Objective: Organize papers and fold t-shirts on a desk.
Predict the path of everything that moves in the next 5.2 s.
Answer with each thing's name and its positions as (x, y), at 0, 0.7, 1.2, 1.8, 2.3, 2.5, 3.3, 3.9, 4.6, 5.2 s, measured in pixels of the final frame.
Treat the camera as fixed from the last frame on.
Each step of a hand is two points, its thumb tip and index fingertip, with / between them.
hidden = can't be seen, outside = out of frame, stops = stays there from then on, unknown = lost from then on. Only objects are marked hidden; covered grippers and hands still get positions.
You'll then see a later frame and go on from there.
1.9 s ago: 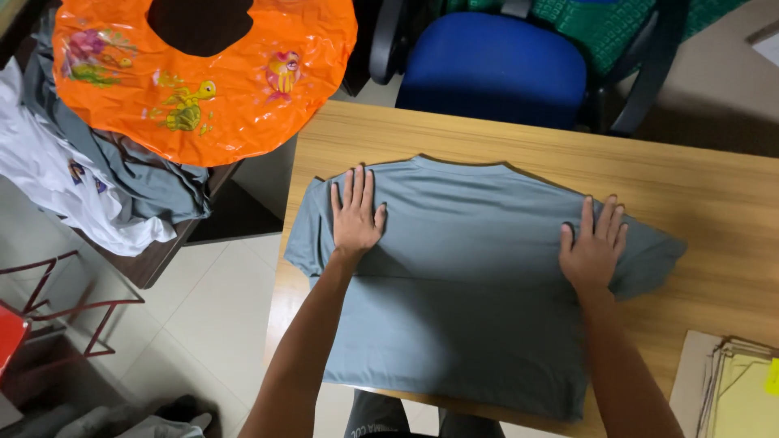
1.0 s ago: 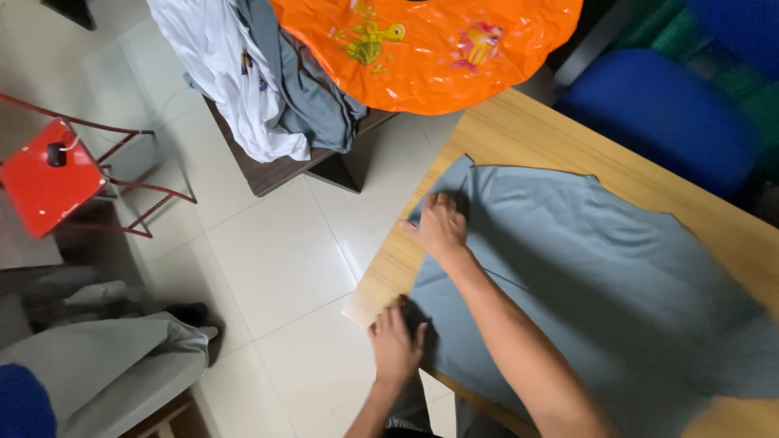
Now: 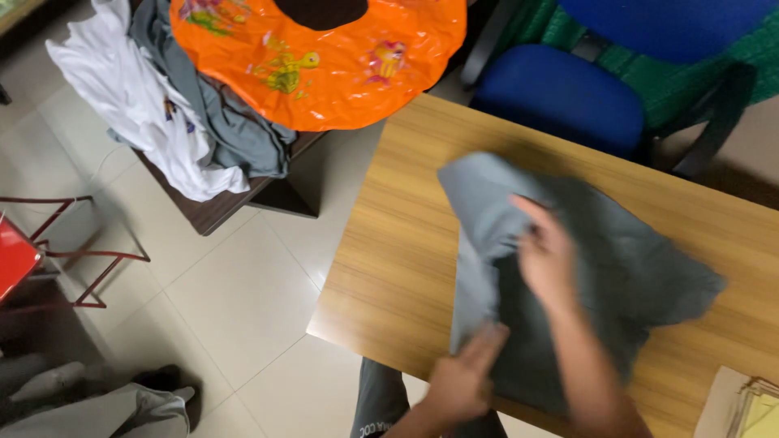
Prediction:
gray t-shirt: (566, 280) (566, 284) (565, 276) (556, 263) (570, 254) (570, 254) (586, 253) (610, 262) (570, 255) (598, 247)
left hand: (482, 379)/(500, 328) (464, 362)/(449, 351) (460, 363)/(451, 348) (442, 339)/(432, 324) (493, 326)/(487, 289) (493, 330)/(491, 293) (562, 265)/(565, 253) (544, 284)/(554, 257) (635, 403)/(635, 393) (520, 355)/(532, 351)
right hand: (526, 236)/(515, 203) (532, 181)/(538, 168) (534, 167)/(543, 162) (509, 137)/(519, 127) (543, 178)/(560, 147) (567, 170)/(586, 141) (606, 189)/(608, 184) (543, 210)/(548, 183) (730, 251)/(737, 259) (598, 165)/(588, 162)

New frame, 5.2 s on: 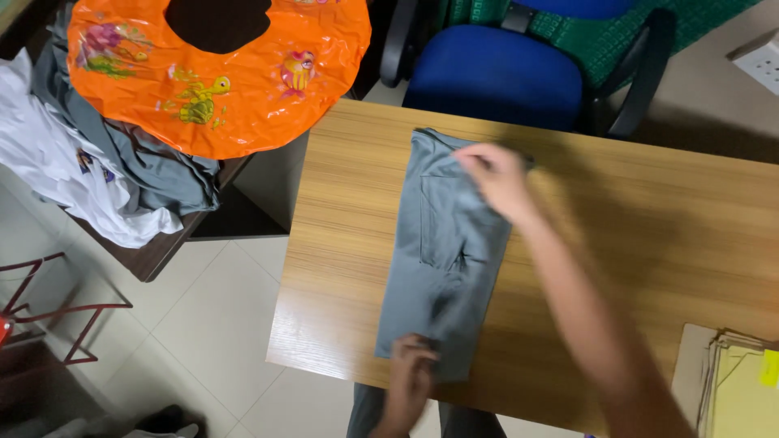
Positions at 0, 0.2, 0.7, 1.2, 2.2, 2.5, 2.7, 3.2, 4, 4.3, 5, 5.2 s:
gray t-shirt: (453, 249) (447, 252) (441, 253) (443, 247) (442, 235) (442, 235) (442, 235) (454, 265) (465, 259) (464, 240) (482, 201) (469, 215)
left hand: (428, 364)/(437, 358) (398, 345)/(396, 335) (394, 357)/(397, 337) (398, 365)/(404, 341) (420, 354)/(416, 321) (411, 363)/(405, 329) (391, 369)/(403, 338) (394, 392)/(408, 374) (432, 258)/(427, 246) (441, 198)/(436, 179) (431, 258)/(441, 244) (423, 297)/(435, 279)
right hand: (465, 160)/(457, 157) (413, 176)/(409, 173) (417, 165)/(410, 157) (465, 183)/(457, 173) (442, 212)/(437, 179) (466, 190)/(467, 159) (469, 306)/(464, 283) (474, 411)/(459, 385) (503, 267)/(505, 257) (495, 208)/(505, 197) (521, 261)/(510, 243) (502, 289)/(499, 273)

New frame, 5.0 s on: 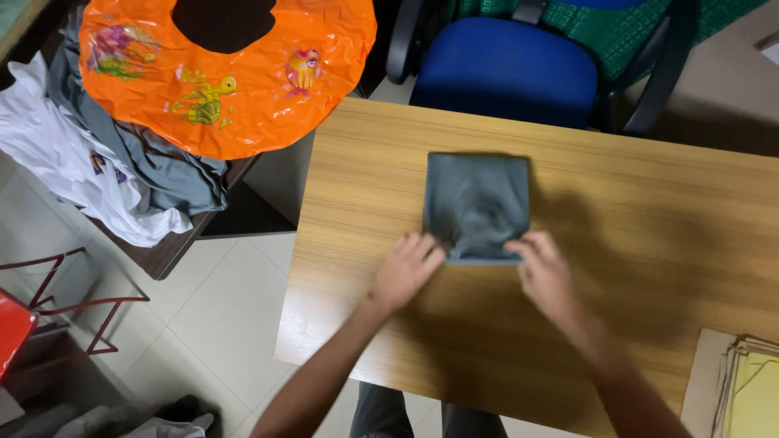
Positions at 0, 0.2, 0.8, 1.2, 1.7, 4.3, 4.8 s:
gray t-shirt: (477, 207) (467, 219) (436, 214) (368, 173) (354, 173) stops
white printed t-shirt: (71, 162) (71, 162) (71, 162) (71, 162) (71, 162) (71, 162) (99, 173)
left hand: (427, 263)/(438, 249) (422, 301)/(434, 283) (430, 228)/(417, 192) (361, 187)/(352, 149) (322, 192)/(305, 160) (188, 358)/(194, 357) (153, 228)/(146, 225)
right hand: (523, 264)/(512, 246) (505, 291)/(501, 274) (445, 212)/(461, 180) (380, 175)/(398, 143) (430, 211)/(447, 187) unknown

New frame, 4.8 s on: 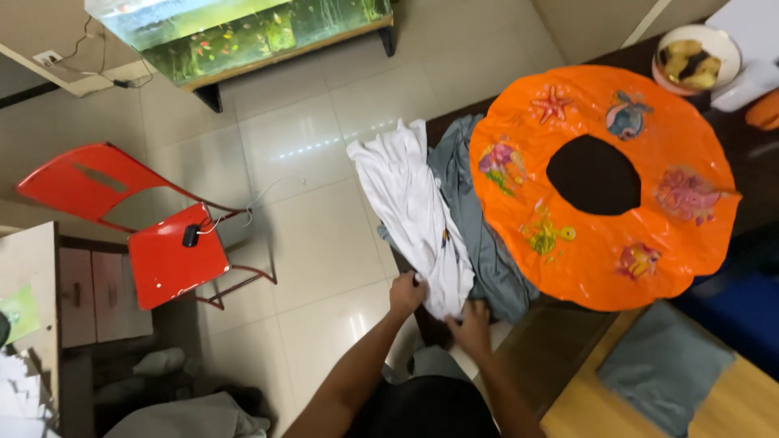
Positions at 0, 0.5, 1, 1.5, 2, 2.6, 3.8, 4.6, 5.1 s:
white printed t-shirt: (414, 213) (442, 329) outside outside outside outside outside outside outside
left hand: (427, 280)/(414, 271) (338, 321)/(339, 271) (367, 412)/(389, 381) outside outside outside outside (774, 424)/(766, 398) outside
right hand: (449, 314)/(462, 296) (550, 404)/(561, 359) outside unknown

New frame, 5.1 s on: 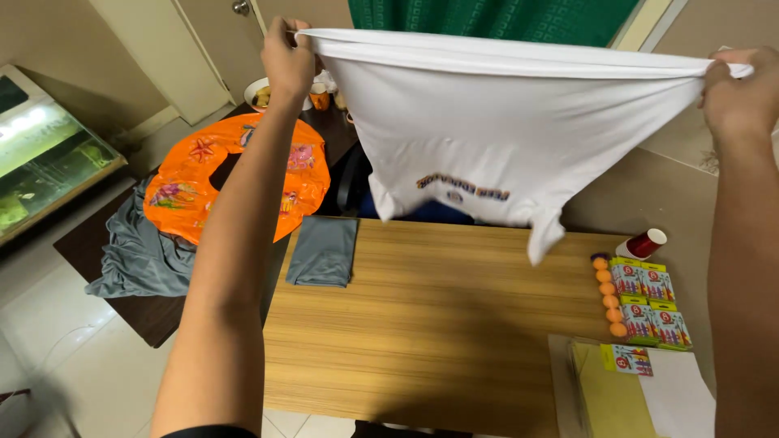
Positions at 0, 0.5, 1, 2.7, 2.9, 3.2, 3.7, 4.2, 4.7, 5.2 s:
white printed t-shirt: (487, 128) (469, 219) (443, 312) (489, 124) (501, 183) (453, 284) (441, 344) (445, 314) (435, 341) (431, 358)
left hand: (304, 37)/(305, 33) (330, 212)/(331, 209) (327, 371)/(334, 363) (323, 47)/(314, 33) (336, 181)/(335, 168) (341, 328)/(343, 324) (321, 422)/(324, 415) (355, 313)/(345, 304) (326, 383)/(318, 378) (367, 353)/(358, 327)
right hand: (717, 71)/(722, 61) (608, 253)/(606, 260) (521, 426)/(519, 421) outside/(758, 27) (725, 187)/(716, 192) (576, 389)/(573, 384) outside (547, 347)/(549, 341) (527, 429)/(536, 428) (520, 345)/(529, 352)

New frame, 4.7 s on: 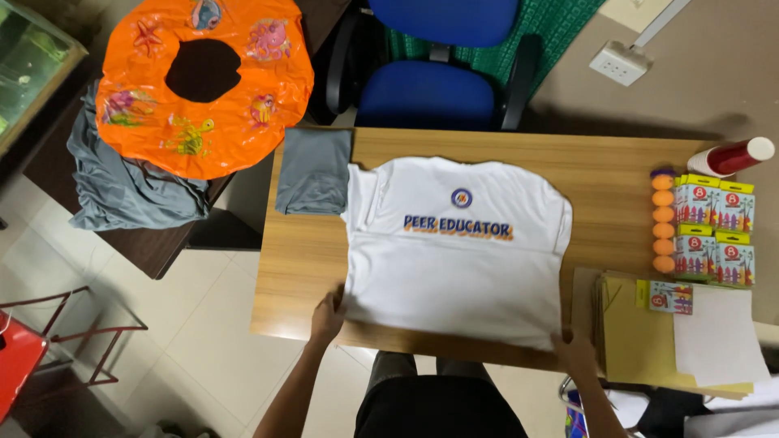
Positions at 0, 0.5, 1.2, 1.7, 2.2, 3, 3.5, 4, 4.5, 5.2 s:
white printed t-shirt: (456, 253) (454, 269) (458, 269) (458, 277) (452, 266) (481, 267) (471, 263) (472, 267) (479, 268) (471, 251)
left hand: (346, 303)/(338, 298) (384, 276)/(371, 250) (381, 280)/(370, 255) (354, 320)/(334, 305) (358, 321)/(349, 303) (420, 374)/(419, 347) (433, 354)/(436, 345) (446, 371)/(446, 358) (443, 371)/(445, 363) (396, 342)/(390, 343)
right hand: (554, 333)/(563, 330) (553, 254)/(563, 259) (614, 244)/(633, 242) (380, 267)/(382, 253) (335, 237)/(341, 231) (454, 216)/(459, 201) (431, 197)/(439, 189) (444, 194)/(452, 190) (454, 200)/(466, 209) (413, 162)/(419, 157)

